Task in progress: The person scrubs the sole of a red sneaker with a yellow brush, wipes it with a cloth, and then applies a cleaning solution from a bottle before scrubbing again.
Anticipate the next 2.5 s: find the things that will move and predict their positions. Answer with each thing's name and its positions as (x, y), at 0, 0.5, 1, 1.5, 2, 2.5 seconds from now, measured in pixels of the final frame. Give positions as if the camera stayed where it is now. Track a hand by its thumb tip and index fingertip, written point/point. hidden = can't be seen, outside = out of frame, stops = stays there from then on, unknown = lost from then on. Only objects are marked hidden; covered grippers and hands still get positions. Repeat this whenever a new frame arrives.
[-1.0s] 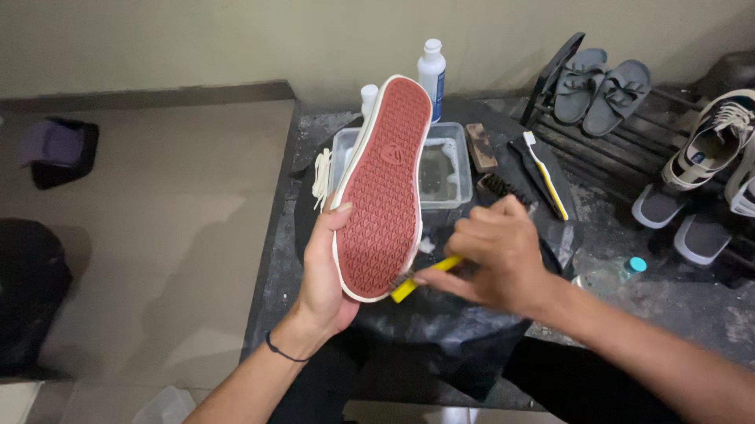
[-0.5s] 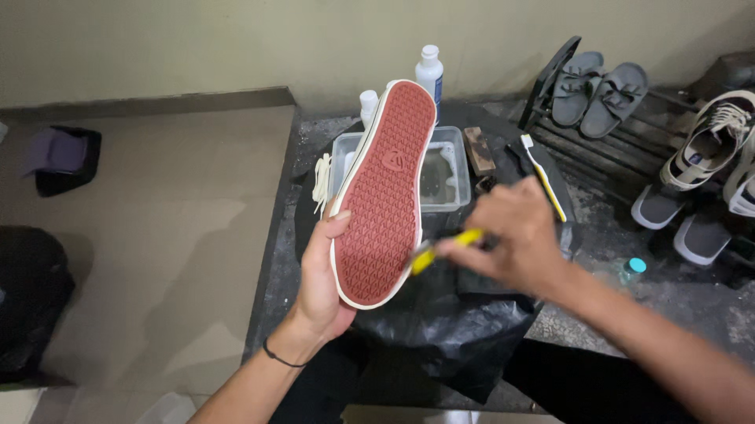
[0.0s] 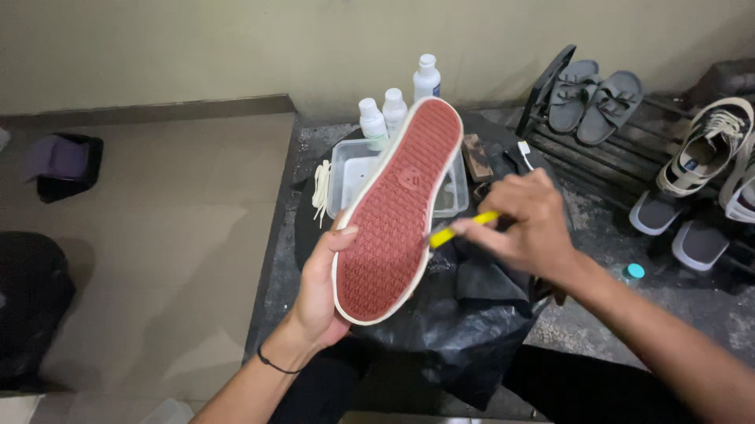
sneaker with red sole: (398, 210) (410, 221) (410, 222) (380, 210) (290, 185) (306, 187)
yellow scrubbing brush: (464, 227) (473, 234) (498, 189) (514, 148) (383, 180) (383, 178)
left hand: (356, 235)/(377, 201) (362, 242)/(399, 216) (363, 244)/(398, 213) (332, 232)/(371, 212) (258, 223)/(281, 192) (268, 232)/(280, 193)
right hand: (460, 233)/(491, 231) (467, 237)/(493, 240) (494, 187)/(514, 210) (532, 147)/(529, 185) (395, 182)/(399, 182) (387, 182)/(384, 176)

